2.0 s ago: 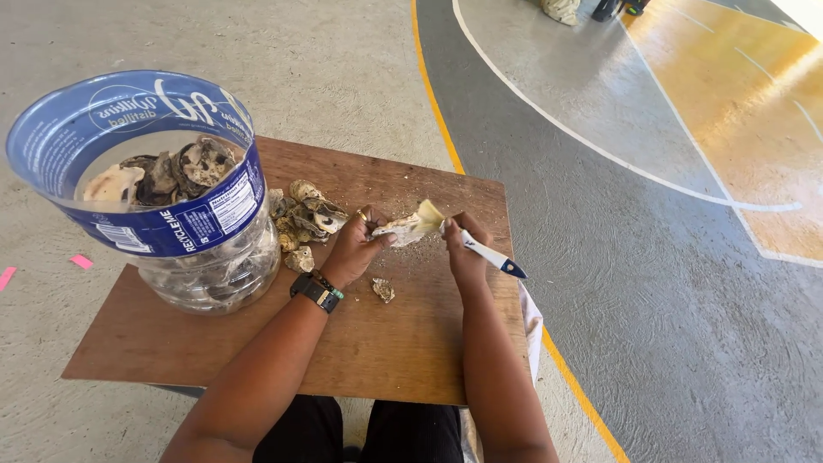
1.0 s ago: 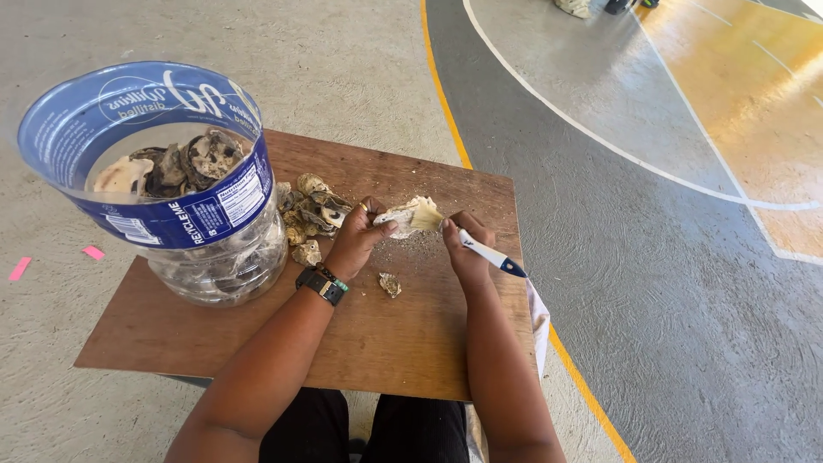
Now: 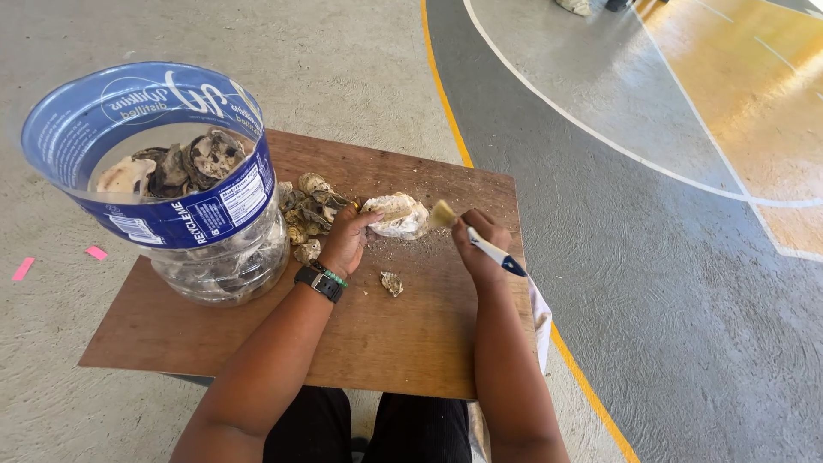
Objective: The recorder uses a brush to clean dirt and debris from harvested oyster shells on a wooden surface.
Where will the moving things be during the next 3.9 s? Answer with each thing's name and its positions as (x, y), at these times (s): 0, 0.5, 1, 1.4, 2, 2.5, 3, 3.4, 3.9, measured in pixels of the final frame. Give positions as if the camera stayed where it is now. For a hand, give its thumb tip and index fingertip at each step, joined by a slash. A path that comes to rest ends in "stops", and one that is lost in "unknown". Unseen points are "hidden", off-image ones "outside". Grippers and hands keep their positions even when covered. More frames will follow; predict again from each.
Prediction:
white paintbrush with blue tip: (478, 240) (482, 241) (465, 257) (469, 244) (472, 242) (466, 248) stops
right hand: (459, 215)/(461, 228) (462, 214)/(462, 221) (438, 232)/(445, 241) (453, 215)/(457, 226) (449, 219)/(455, 228) (449, 220)/(453, 228) (440, 225)/(445, 234) stops

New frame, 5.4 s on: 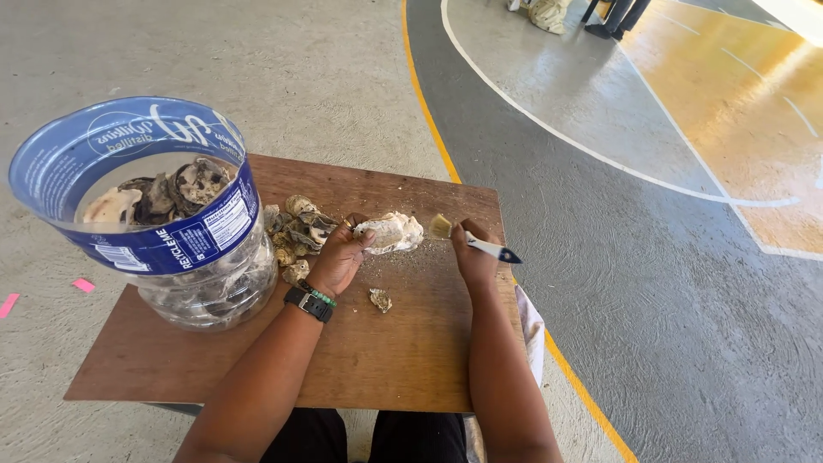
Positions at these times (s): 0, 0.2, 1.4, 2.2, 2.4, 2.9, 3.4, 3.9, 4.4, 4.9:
white paintbrush with blue tip: (473, 242) (479, 248) (462, 257) (461, 267) (454, 260) (452, 264) (451, 263) (445, 270) stops
left hand: (371, 233)/(370, 226) (377, 236)/(372, 232) (384, 247)/(380, 240) (372, 233)/(371, 231) (364, 229)/(366, 229) (356, 225)/(364, 229) (360, 225)/(366, 226) stops
right hand: (456, 224)/(453, 236) (454, 229)/(449, 243) (432, 239)/(435, 249) (437, 244)/(438, 253) (427, 240)/(431, 252) (427, 244)/(434, 258) (426, 242)/(433, 256) (421, 248)/(427, 260) (413, 254)/(421, 263) (414, 250)/(423, 259)

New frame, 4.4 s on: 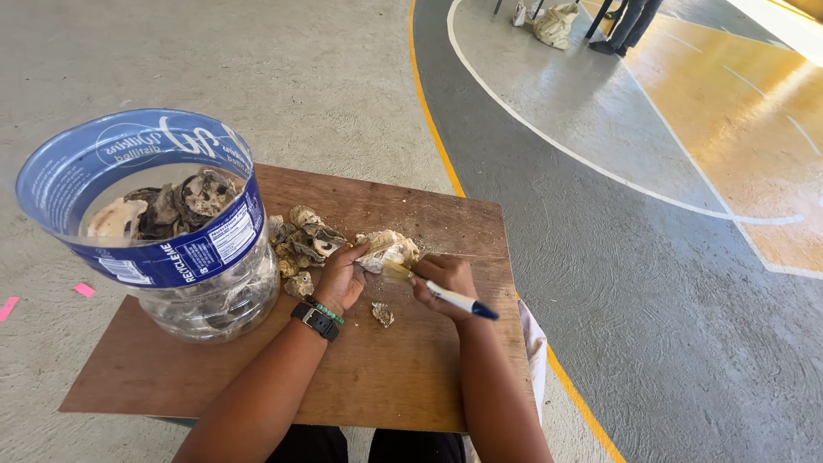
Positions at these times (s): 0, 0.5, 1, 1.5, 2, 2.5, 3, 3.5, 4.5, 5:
white paintbrush with blue tip: (438, 291) (442, 289) (462, 276) (465, 269) (423, 290) (431, 287) (429, 289) (441, 287) (459, 271) (456, 281)
left hand: (363, 240)/(373, 241) (361, 240)/(372, 240) (362, 240)/(369, 243) (361, 240)/(371, 241) (373, 248)/(378, 250) stops
right hand: (414, 270)/(423, 279) (415, 266)/(424, 275) (437, 257)/(440, 272) (440, 251)/(440, 263) (399, 272)/(410, 278) (408, 267)/(415, 272) (404, 269)/(416, 276) (417, 260)/(425, 270) (437, 246)/(441, 254) (432, 253)/(435, 264)

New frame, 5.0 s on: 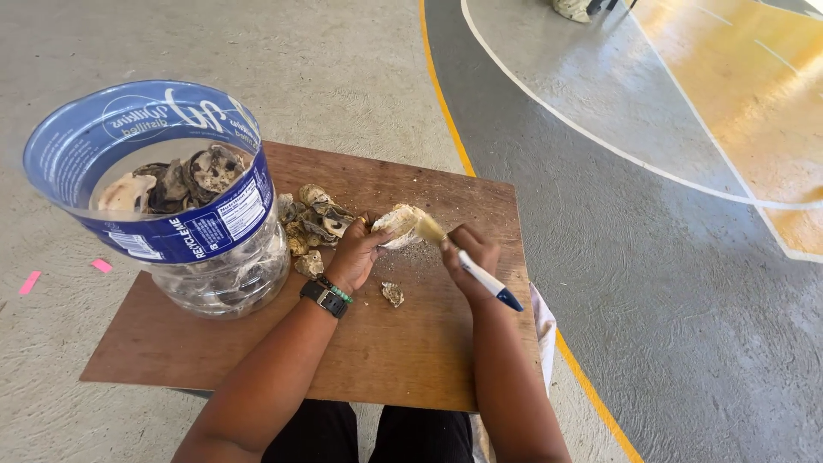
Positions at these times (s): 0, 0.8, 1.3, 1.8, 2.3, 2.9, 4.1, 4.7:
large white oyster shell: (399, 225) (398, 224) (396, 222) (405, 233) (412, 225) (415, 228) (419, 235) (418, 237)
white paintbrush with blue tip: (468, 264) (472, 261) (459, 261) (481, 240) (463, 258) (453, 269) (467, 259) (465, 266)
left hand: (390, 228)/(386, 221) (385, 225)/(384, 218) (381, 224)/(383, 216) (390, 229)/(392, 223) (410, 247)/(402, 222) (409, 251)/(402, 222) (408, 254)/(409, 234) (407, 254)/(411, 231)
right hand: (444, 235)/(447, 246) (450, 231)/(451, 241) (439, 233)/(442, 245) (471, 220)/(451, 229) (445, 228)/(444, 237) (429, 240)/(430, 245) (443, 233)/(444, 243) (439, 237)/(441, 245)

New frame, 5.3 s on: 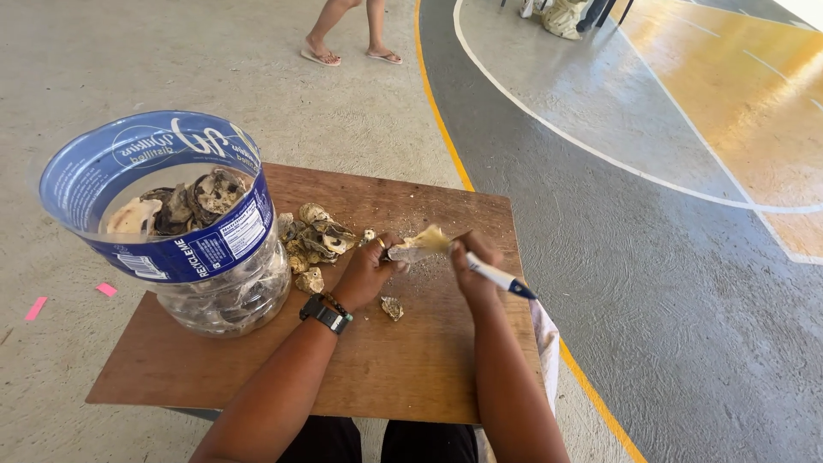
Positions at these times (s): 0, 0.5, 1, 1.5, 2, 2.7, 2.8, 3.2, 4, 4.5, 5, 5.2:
large white oyster shell: (415, 247) (414, 245) (417, 245) (413, 243) (411, 237) (400, 230) (402, 228) (403, 228) (411, 230) (406, 230) (401, 229) (406, 237)
white paintbrush with blue tip: (477, 265) (471, 274) (460, 279) (467, 278) (472, 273) (479, 263) (478, 263) (475, 265) (475, 266) (463, 272) (469, 268) (485, 255)
left hand: (406, 264)/(407, 255) (405, 261)/(405, 247) (405, 261)/(407, 247) (402, 258)/(402, 244) (400, 255)/(401, 234) (389, 245)/(395, 243) (388, 245)/(393, 243) (384, 242)/(388, 243) (386, 242)/(392, 243) (380, 242)/(386, 243) (380, 243)/(384, 243) (373, 231)/(391, 229)
right hand: (455, 238)/(454, 252) (446, 248)/(447, 253) (436, 251)/(439, 262) (446, 246)/(448, 257) (444, 246)/(446, 257) (459, 237)/(457, 246) (460, 236)/(459, 242) (458, 236)/(458, 244) (462, 234)/(463, 242) (448, 242)/(451, 252) (459, 237)/(460, 247) (463, 232)/(456, 240)

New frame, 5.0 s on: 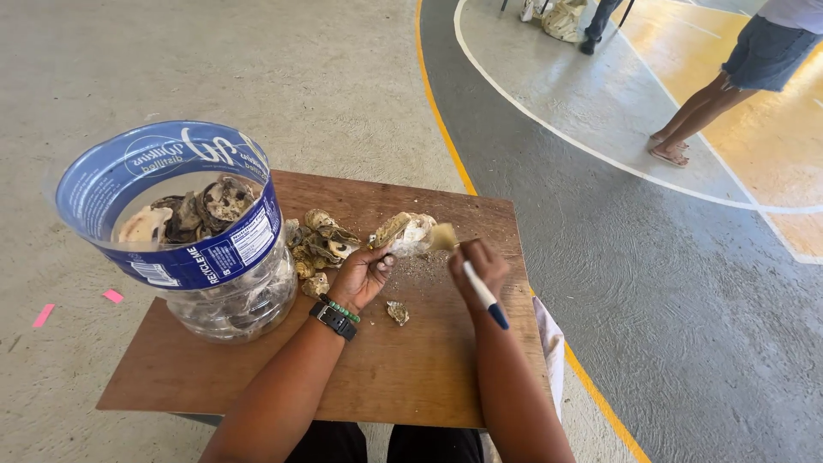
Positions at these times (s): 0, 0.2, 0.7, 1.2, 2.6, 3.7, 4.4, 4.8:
large white oyster shell: (404, 234) (408, 242) (413, 246) (415, 251) stops
white paintbrush with blue tip: (471, 274) (487, 261) (477, 264) (463, 267) (482, 253) (460, 272) stops
left hand: (383, 247)/(387, 248) (376, 236)/(394, 234) (405, 262)/(399, 228) (414, 275)/(407, 230) (416, 279)/(417, 234) (420, 282)/(413, 239) stops
right hand: (461, 243)/(462, 253) (465, 238)/(459, 246) (454, 245)/(455, 253) (443, 248)/(445, 252) (455, 244)/(449, 250) (432, 258)/(434, 262) (430, 255)/(431, 254) (424, 262)/(427, 264)

